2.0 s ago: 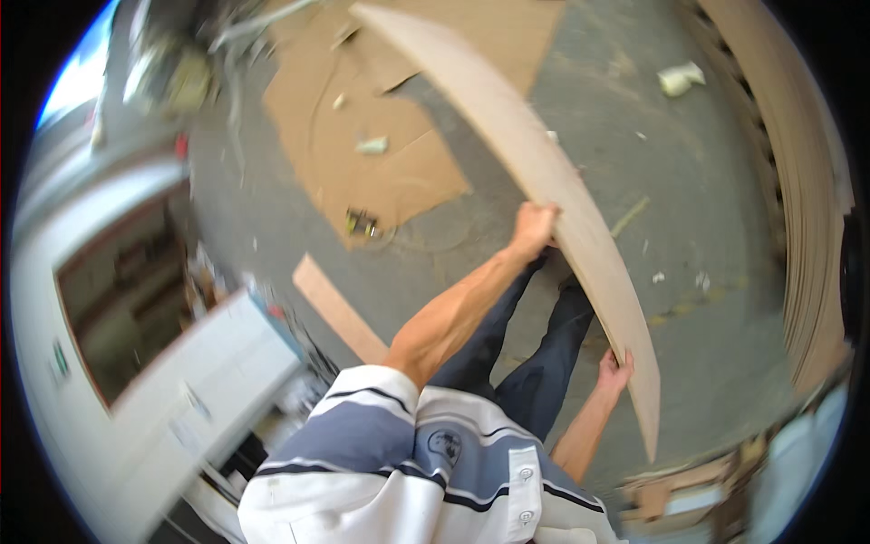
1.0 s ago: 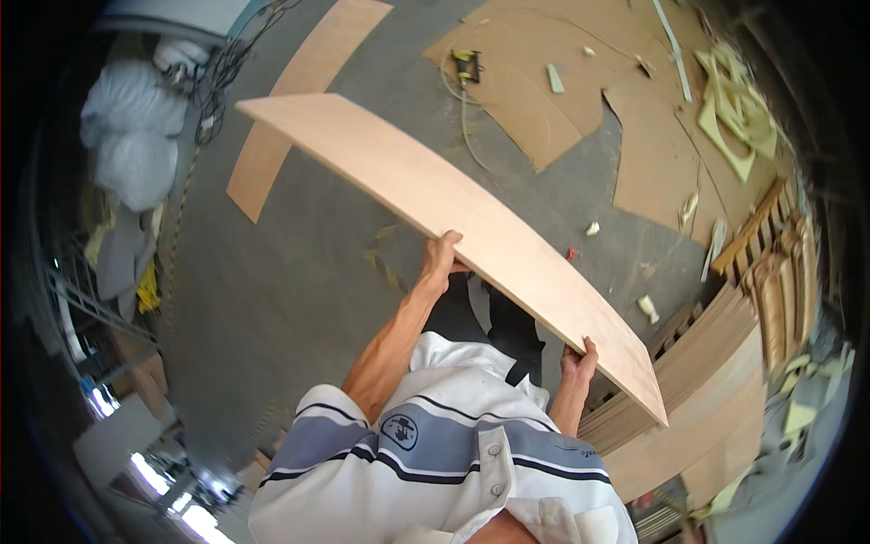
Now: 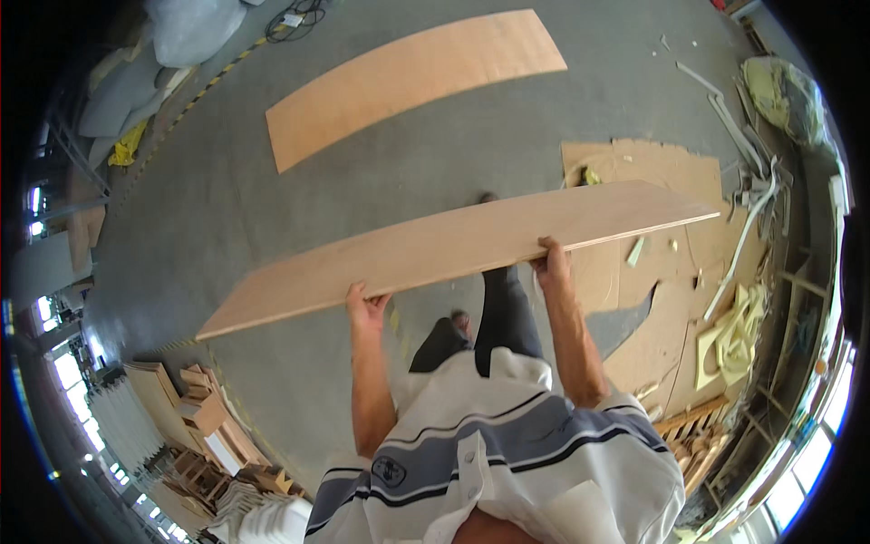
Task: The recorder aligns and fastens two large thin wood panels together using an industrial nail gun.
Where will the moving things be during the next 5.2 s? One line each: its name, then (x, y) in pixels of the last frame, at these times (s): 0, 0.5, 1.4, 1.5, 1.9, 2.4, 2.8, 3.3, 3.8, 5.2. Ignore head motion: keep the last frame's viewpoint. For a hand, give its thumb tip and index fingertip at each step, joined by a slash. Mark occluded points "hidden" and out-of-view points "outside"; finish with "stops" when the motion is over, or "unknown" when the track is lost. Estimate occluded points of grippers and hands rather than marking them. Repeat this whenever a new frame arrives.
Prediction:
pinkish plywood panel: (455, 242) (437, 157) (422, 151) (425, 156) (424, 178) (417, 168) (448, 158) (469, 148) (464, 151) (419, 163)
left hand: (359, 276)/(365, 271) (364, 180)/(370, 179) (372, 168)/(377, 165) (377, 178)/(382, 175) (395, 202)/(403, 196) (386, 197)/(398, 192) (402, 212)/(383, 202) (391, 220)/(376, 204) (382, 199)/(386, 215) (380, 207)/(376, 219)
right hand: (542, 237)/(544, 228) (511, 122)/(512, 121) (494, 121)/(495, 117) (497, 129)/(498, 126) (508, 163)/(506, 163) (501, 170)/(499, 173) (500, 157)/(504, 167) (516, 159)/(511, 167) (508, 158)/(509, 169) (517, 166)/(519, 173)

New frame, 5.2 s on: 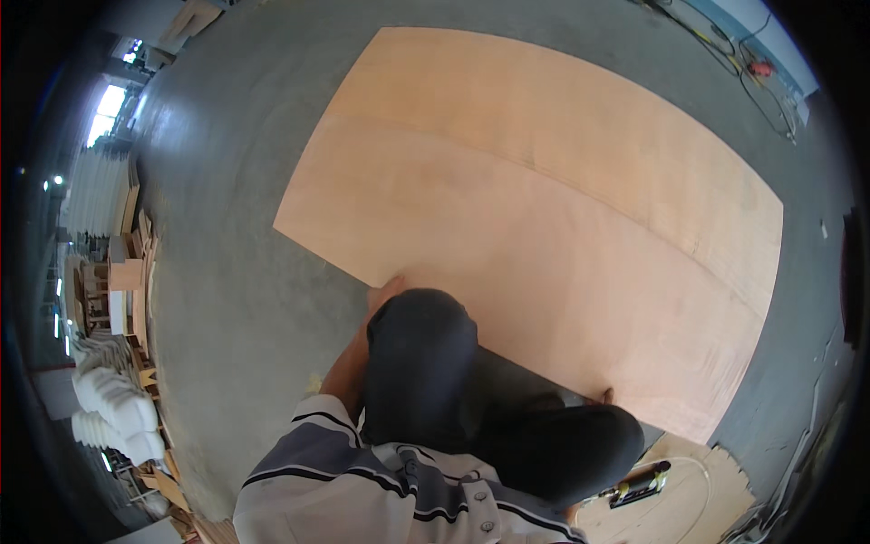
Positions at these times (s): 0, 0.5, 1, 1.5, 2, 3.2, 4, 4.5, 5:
pinkish plywood panel: (506, 258) (518, 248) (586, 264) (591, 259) (666, 297) stops
left hand: (397, 285)/(384, 289) (380, 275)/(379, 269) (429, 246)/(422, 250) (458, 239)/(439, 235) (715, 272)/(725, 244) (763, 297)/(770, 295) stops
right hand: (609, 392)/(599, 394) (600, 371)/(589, 379) (625, 356)/(612, 367) (695, 301)/(713, 309) (712, 311)/(732, 325) (765, 305)/(770, 300) stops

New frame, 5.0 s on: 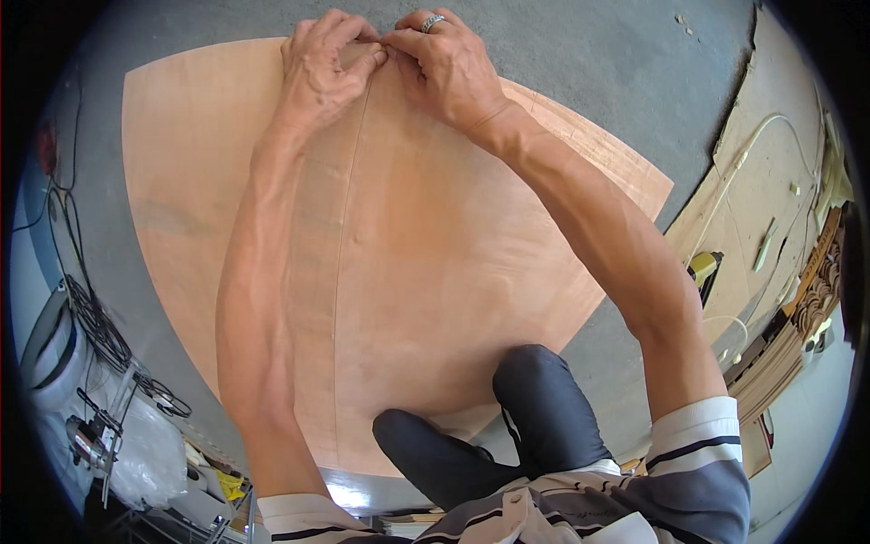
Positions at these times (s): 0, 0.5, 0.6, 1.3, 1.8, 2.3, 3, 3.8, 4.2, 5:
left hand: (378, 50)/(372, 36) (373, 51)/(356, 40) (364, 57)/(355, 39) (393, 49)/(386, 40) (333, 341)/(292, 347) (359, 332)/(307, 325) (343, 432)/(333, 436) (345, 435)/(337, 434) (340, 430)/(330, 439) (328, 421)/(323, 428)
right hand: (401, 56)/(387, 44) (407, 54)/(382, 37) (401, 56)/(374, 36) (433, 43)/(411, 22) (410, 51)/(396, 35) (373, 27)/outside (235, 399)/(212, 388) (232, 396)/(224, 384) (234, 392)/(220, 388) (650, 388)/(659, 381)

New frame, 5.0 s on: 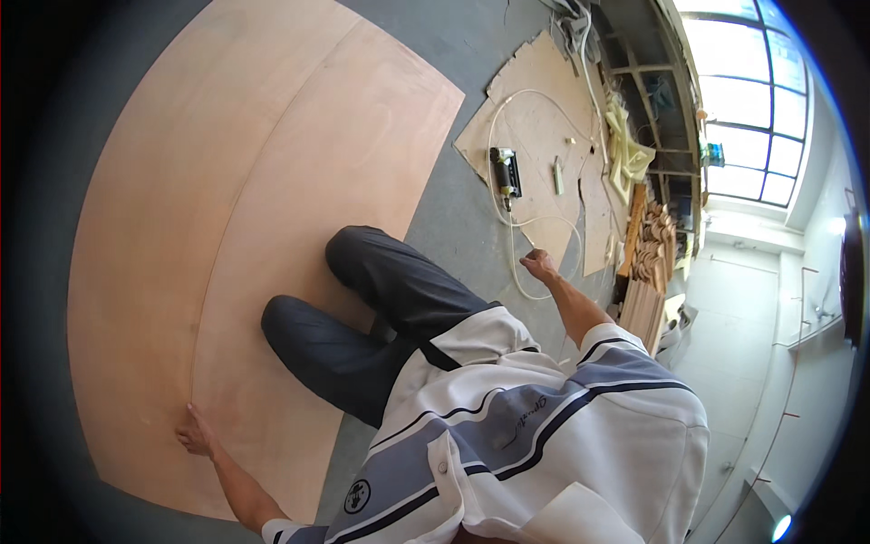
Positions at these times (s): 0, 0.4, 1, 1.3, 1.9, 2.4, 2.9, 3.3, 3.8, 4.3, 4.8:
yellow and black pneumatic nail gun: (506, 173) (506, 173) (493, 166) (533, 162) (370, 36) (151, 502) outside outside stops
left hand: (184, 408)/(176, 430) (237, 450)/(226, 459) (285, 489)/(278, 500) (346, 496)/(342, 506) (269, 456)/(255, 471) (210, 457)/(194, 472) (214, 457)/(198, 469) (211, 462)/(196, 473) (206, 464)/(193, 472) stops
right hand: (519, 258)/(524, 259) (511, 208)/(516, 208) (493, 170)/(509, 164) (528, 153)/(534, 157) (389, 15)/(392, 22) (155, 486)/(145, 480) outside/(198, 538) stops

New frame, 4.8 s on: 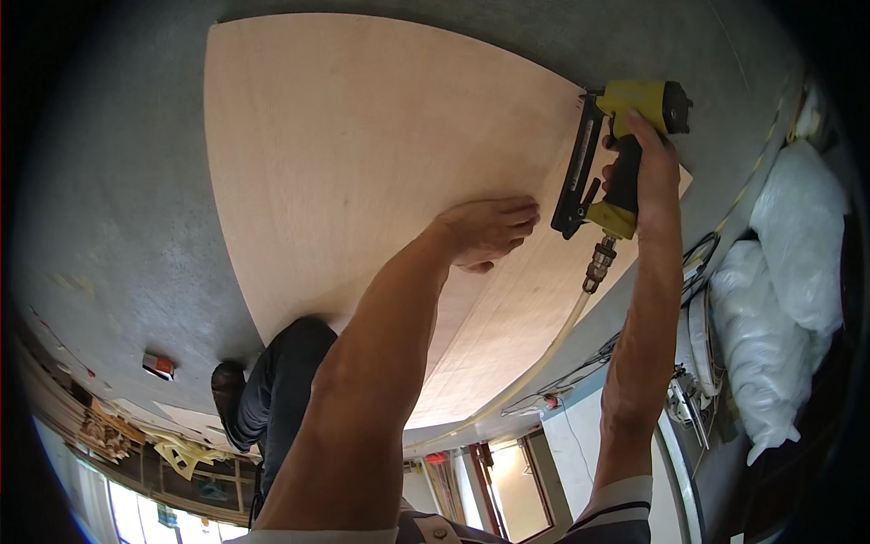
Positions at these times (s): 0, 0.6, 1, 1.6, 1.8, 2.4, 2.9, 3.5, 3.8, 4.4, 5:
yellow and black pneumatic nail gun: (620, 154) (620, 148) (627, 168) (488, 418) (419, 477) (333, 513) (371, 465) (392, 442) (375, 445) (398, 439) (400, 430)
left hand: (491, 261)/(518, 225) (494, 260)/(520, 225) (487, 257)/(517, 222) (485, 220)/(528, 203) (502, 185)/(539, 174) (429, 263)/(468, 256) (445, 227)/(484, 209) (486, 383)/(504, 380) (476, 394)/(498, 390) (473, 394)/(499, 388) (467, 381)/(491, 373)
right hand: (632, 108)/(618, 120) (630, 109)/(615, 119) (637, 149)/(621, 149) (480, 425)/(478, 423) (407, 479)/(408, 480) (322, 512)/(332, 519) (364, 464)/(379, 467) (386, 445)/(398, 442) (368, 449)/(381, 442) (393, 444)/(404, 437) (397, 436)/(406, 427)

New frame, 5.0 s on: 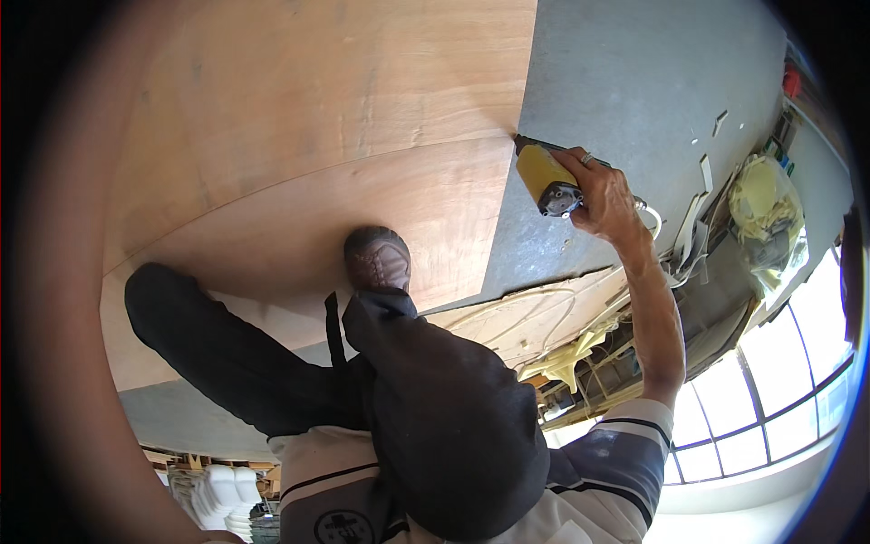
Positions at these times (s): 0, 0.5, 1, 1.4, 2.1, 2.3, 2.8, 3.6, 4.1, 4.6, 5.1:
yellow and black pneumatic nail gun: (555, 178) (553, 177) (552, 177) (549, 176) (542, 174) (538, 175) (520, 176) (490, 194) (469, 191) (532, 170) (536, 142)
left hand: outside outside outside outside outside outside (275, 1)/outside (196, 190)/(150, 208) (200, 176)/(155, 217) (233, 231)/(167, 266) (255, 247)/(181, 268)
right hand: (575, 197)/(554, 153) (574, 192)/(553, 151) (572, 192)/(552, 151) (569, 192)/(549, 148) (558, 192)/(534, 146) (554, 192)/(529, 147) (537, 195)/(508, 149) (508, 212)/(492, 168) (485, 212)/(480, 173) (547, 183)/(526, 153) (555, 162)/(538, 137)

